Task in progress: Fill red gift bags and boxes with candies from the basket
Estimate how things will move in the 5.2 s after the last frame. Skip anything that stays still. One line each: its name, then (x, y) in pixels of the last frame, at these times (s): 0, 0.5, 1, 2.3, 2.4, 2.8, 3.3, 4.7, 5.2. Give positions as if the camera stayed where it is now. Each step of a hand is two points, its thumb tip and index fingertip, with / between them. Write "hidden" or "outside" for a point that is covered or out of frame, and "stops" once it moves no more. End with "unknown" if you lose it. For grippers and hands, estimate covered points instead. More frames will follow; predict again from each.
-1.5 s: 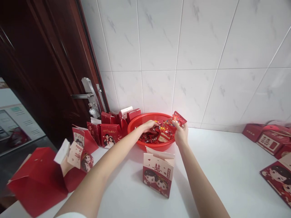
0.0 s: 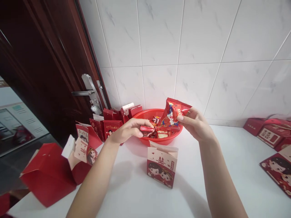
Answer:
cartoon couple gift box: (162, 165) (164, 165) (168, 162) (165, 171) (165, 171) (165, 171) (164, 166) (166, 159) (167, 156)
red triangular snack packet: (174, 113) (165, 124) (164, 128) (164, 149) (163, 151) (163, 153) (161, 150) (164, 151) (164, 148)
small bunch of red wrapped candies: (147, 130) (145, 136) (151, 136) (151, 144) (151, 144) (151, 144) (151, 143) (153, 145) (154, 146)
left hand: (144, 135)/(152, 130) (157, 145)/(157, 142) (162, 142)/(163, 140) (155, 159)/(163, 146) (155, 158)/(161, 147) (156, 158)/(160, 146) (154, 156)/(159, 147) (159, 156)/(161, 149) (156, 154)/(154, 150)
right hand: (177, 116)/(175, 111) (171, 127)/(169, 118) (168, 130)/(164, 121) (170, 153)/(169, 151) (170, 154)/(168, 152) (169, 155)/(166, 155) (168, 150)/(163, 154) (171, 143)/(162, 144) (169, 139)/(159, 143)

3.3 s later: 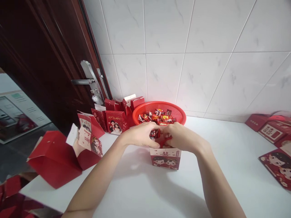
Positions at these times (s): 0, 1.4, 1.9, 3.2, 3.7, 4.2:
cartoon couple gift box: (165, 156) (168, 150) (170, 147) (176, 152) (172, 151) (175, 154)
left hand: (158, 147)/(162, 139) (162, 147)/(164, 140) (159, 145)/(157, 141) (160, 139)/(164, 142) (161, 140)/(163, 142) (162, 144)/(170, 147)
right hand: (172, 142)/(166, 145) (174, 135)/(164, 136) (173, 131)/(163, 134) (174, 136)/(168, 138) (170, 138)/(165, 140) unknown

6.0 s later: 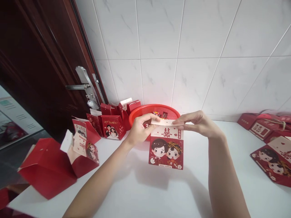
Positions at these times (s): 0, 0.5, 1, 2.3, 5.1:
left hand: (159, 123)/(160, 122) (160, 127)/(161, 125) (161, 130)/(164, 126) (164, 134)/(165, 132) (30, 142)/(39, 136)
right hand: (178, 129)/(173, 125) (176, 126)/(174, 127) (173, 132)/(171, 128) (176, 135)/(181, 134) unknown

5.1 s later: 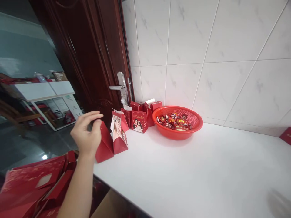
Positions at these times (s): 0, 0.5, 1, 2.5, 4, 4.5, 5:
plain red gift box with window: (104, 144) (99, 142) (163, 147) (189, 149) (184, 148) stops
left hand: (101, 118)/(103, 116) (92, 132)/(89, 125) (150, 150)/(146, 145) (190, 132)/(192, 126) unknown

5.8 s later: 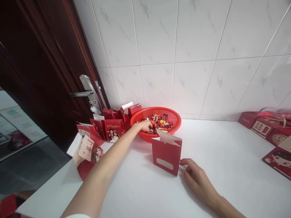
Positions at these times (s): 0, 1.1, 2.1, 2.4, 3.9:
handful of assorted wrapped candies: hidden (143, 114) (149, 116) hidden hidden
left hand: (148, 133)/(152, 129) (145, 106)/(145, 112) (154, 114)/(150, 115) (152, 122)/(150, 119) (148, 124)/(148, 121)
right hand: (184, 168)/(179, 168) (183, 169)/(179, 170) (183, 170)/(179, 172) (182, 170)/(179, 174) (182, 171)/(180, 177)

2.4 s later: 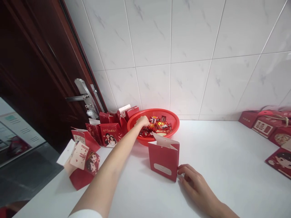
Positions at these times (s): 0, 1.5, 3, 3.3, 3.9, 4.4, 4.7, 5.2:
handful of assorted wrapped candies: hidden hidden hidden hidden (145, 120) (150, 115) (155, 111) (158, 109)
left hand: (150, 125)/(148, 122) (146, 127)/(146, 124) (157, 134)/(158, 131) (147, 128)/(148, 125) (151, 117)/(150, 117) (154, 110)/(154, 113) (157, 106)/(160, 106) (161, 103)/(159, 102)
right hand: (181, 176)/(178, 180) (181, 177)/(179, 183) (181, 177)/(181, 185) (181, 178)/(180, 185) (182, 177)/(181, 185) (185, 167)/(182, 171) (176, 121)/(176, 120) (166, 116)/(167, 114)

